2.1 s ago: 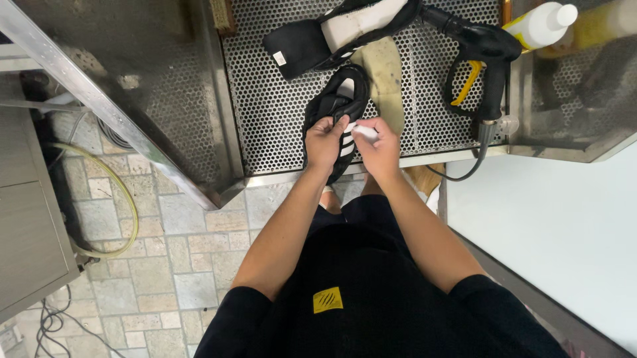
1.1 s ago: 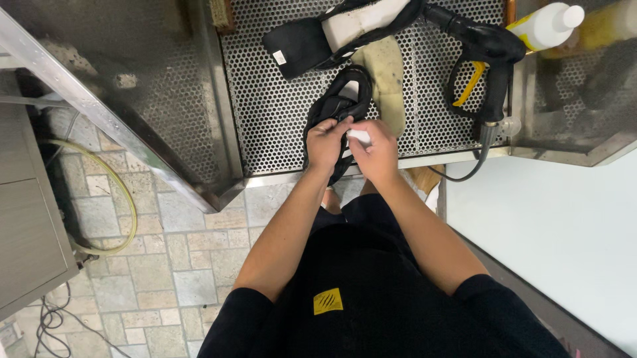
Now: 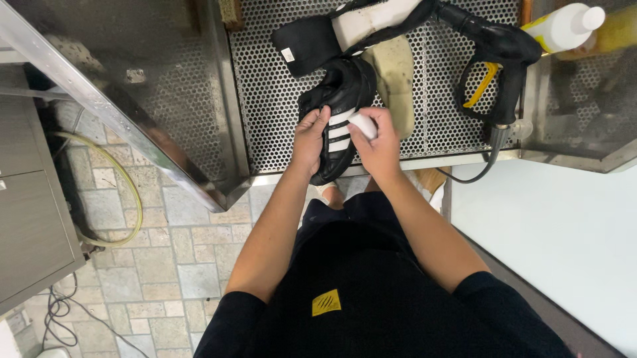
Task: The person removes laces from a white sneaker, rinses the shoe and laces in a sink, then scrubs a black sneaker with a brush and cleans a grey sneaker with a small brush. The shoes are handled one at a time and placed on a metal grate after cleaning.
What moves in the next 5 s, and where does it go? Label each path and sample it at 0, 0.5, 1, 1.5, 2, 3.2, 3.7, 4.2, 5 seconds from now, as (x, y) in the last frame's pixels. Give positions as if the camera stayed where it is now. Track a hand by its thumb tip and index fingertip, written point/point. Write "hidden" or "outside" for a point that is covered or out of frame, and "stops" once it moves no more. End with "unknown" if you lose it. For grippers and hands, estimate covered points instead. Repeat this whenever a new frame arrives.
black sneaker with white stripes: (339, 117) (344, 121) (340, 118) (343, 117) (344, 120) (273, 96) (276, 94) (271, 93) (265, 96)
small white sponge: (363, 124) (370, 118) (359, 127) (384, 108) (382, 110) (420, 114) stops
black and yellow spray gun: (506, 48) (506, 48) (506, 48) (506, 48) (506, 48) (406, 153) (374, 152) (378, 148) (493, 47)
left hand: (326, 108)/(335, 113) (335, 113)/(341, 122) (330, 111)/(337, 119) (334, 112)/(342, 119) (332, 110)/(340, 116) (245, 95)/(255, 87) (251, 93)/(267, 82) (245, 93)/(263, 82) (274, 121)/(262, 90)
right hand: (356, 122)/(368, 110) (360, 120)/(364, 109) (362, 129)/(360, 125) (371, 113)/(378, 101) (377, 114)/(388, 99) (416, 183)/(401, 178) (378, 181)/(369, 178) (382, 176)/(369, 170) (480, 84)/(511, 67)

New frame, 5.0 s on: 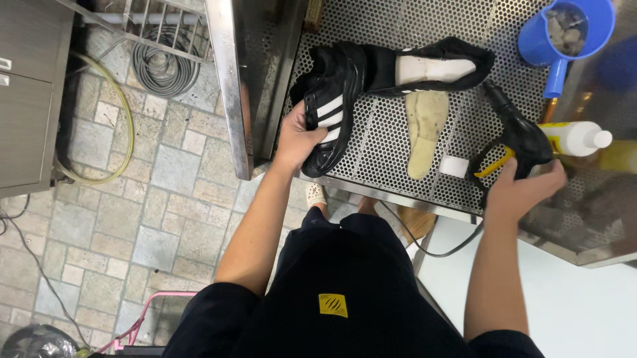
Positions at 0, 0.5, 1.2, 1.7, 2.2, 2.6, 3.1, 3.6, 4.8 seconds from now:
black sneaker with white stripes: (330, 107) (318, 112) (323, 114) (319, 109) (312, 89) (337, 94) (363, 78) (326, 96) (326, 96)
black sneaker with tongue folded out: (423, 70) (423, 70) (423, 70) (423, 70) (404, 57) (402, 25) (380, 19) stops
small white sponge: (454, 166) (438, 156) (352, 123) (350, 126) (367, 140) stops
black and yellow spray gun: (527, 139) (510, 130) stops
left hand: (326, 131)/(328, 100) (328, 124)/(317, 103) (324, 110)/(336, 112) (326, 108)/(334, 114) (317, 116)/(313, 98) (342, 118)/(350, 108) (368, 101)/(378, 87) (337, 168)/(338, 148) unknown
right hand: (510, 166)/(541, 162) (428, 156)/(451, 150) (337, 138)/(343, 121) (340, 146)/(344, 127) (438, 83)/(456, 49) (448, 52)/(468, 34) (498, 189)/(520, 178) (473, 217)/(490, 212) unknown

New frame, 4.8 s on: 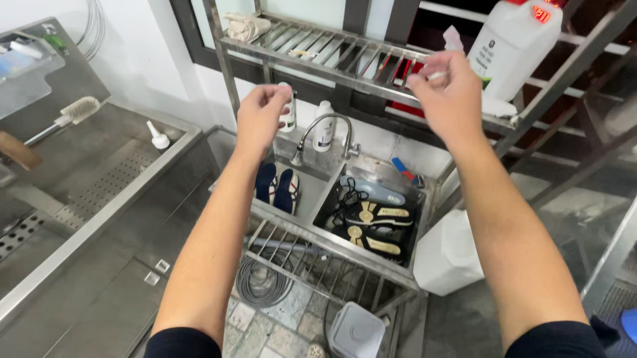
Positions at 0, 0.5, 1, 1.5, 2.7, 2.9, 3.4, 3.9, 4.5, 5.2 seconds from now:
grey sneaker with lattice sole: hidden hidden hidden (442, 304) outside outside outside outside stops

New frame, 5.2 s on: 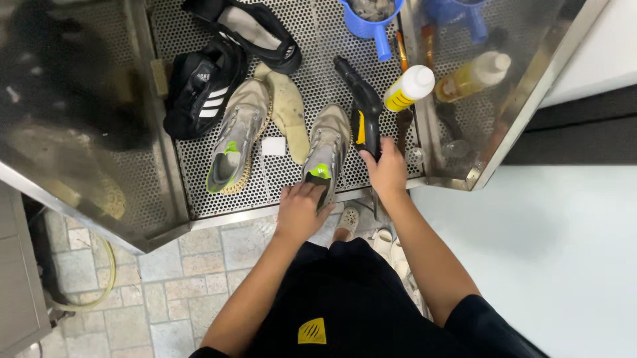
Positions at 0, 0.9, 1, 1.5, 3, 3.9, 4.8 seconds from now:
grey sneaker with lattice sole: (326, 152) (316, 143) (317, 141) (317, 145) (329, 145) (316, 141) (325, 135)
orange-handled paintbrush: (402, 53) (402, 53) (402, 53) (392, 53) (449, 167) (426, 156) (398, 179)
left hand: (333, 206)/(323, 189) (311, 194)/(308, 179) (312, 189)/(309, 173) (367, 175)/(366, 149) (331, 174)/(321, 176) (302, 187)/(301, 175) (304, 150)/(313, 152)
right hand: (364, 152)/(381, 141) (410, 45)/(401, 53) (399, 53)/(393, 59) (391, 80)/(399, 72) (452, 174)/(445, 160) (425, 157)/(429, 157) (416, 180)/(406, 177)

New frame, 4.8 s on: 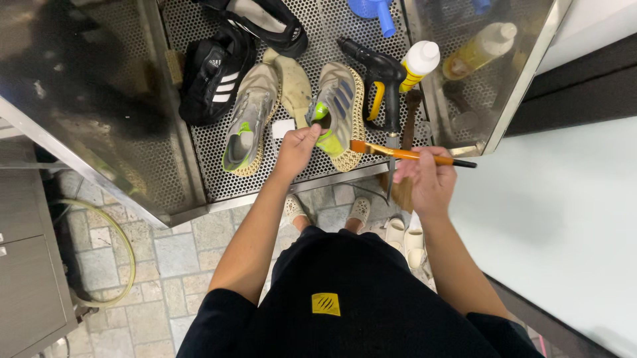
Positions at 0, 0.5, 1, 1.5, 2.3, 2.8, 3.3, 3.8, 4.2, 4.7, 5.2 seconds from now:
grey sneaker with lattice sole: (337, 114) (338, 116) (337, 116) (334, 119) (335, 128) (331, 134) (333, 132) (324, 146) (327, 151) (323, 145) (322, 146)
orange-handled paintbrush: (410, 154) (396, 144) (384, 146) (454, 139) (437, 153) (383, 158) (378, 154) (455, 140) (449, 139) (406, 171) (356, 155)
left hand: (318, 128)/(326, 132) (317, 125)/(330, 127) (316, 124)/(329, 131) (309, 124)/(322, 128) (309, 123)/(324, 132) (310, 124)/(325, 137) (309, 123)/(325, 135) (312, 186)/(314, 171) (306, 197)/(311, 181) (303, 171)/(306, 164) (292, 158)/(302, 166)
right hand: (428, 152)/(418, 151) (407, 142)/(399, 142) (397, 142)/(392, 141) (453, 136)/(452, 138) (446, 156)/(443, 153) (392, 157)/(381, 165) (392, 151)/(387, 150) (453, 136)/(453, 138) (445, 135)/(445, 140) (418, 168)/(411, 167) (359, 156)/(356, 156)

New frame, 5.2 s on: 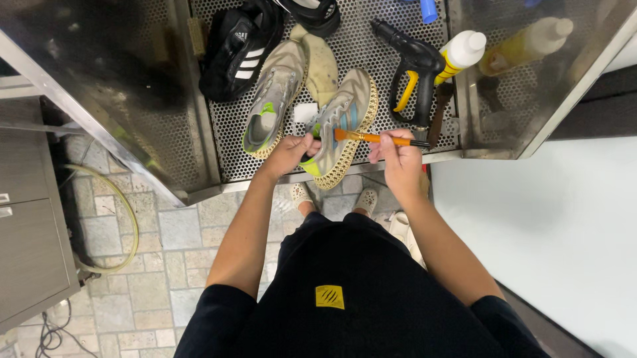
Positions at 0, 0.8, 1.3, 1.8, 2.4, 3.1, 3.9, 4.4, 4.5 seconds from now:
orange-handled paintbrush: (381, 138) (396, 118) (496, 136) (480, 134) (375, 136) (415, 113) (363, 160) (359, 162) (376, 153)
left hand: (311, 137)/(319, 146) (320, 147)/(324, 145) (323, 144)/(319, 140) (325, 133)/(318, 143) (322, 137)/(322, 134) (323, 139)/(323, 137) (316, 135)/(318, 134) stops
right hand: (383, 140)/(380, 139) (400, 117)/(396, 117) (498, 132)/(495, 134) (476, 131)/(476, 132) (387, 133)/(382, 133) (412, 110)/(408, 112) (372, 158)/(369, 154) (371, 158)/(368, 156) (377, 153)/(374, 152)

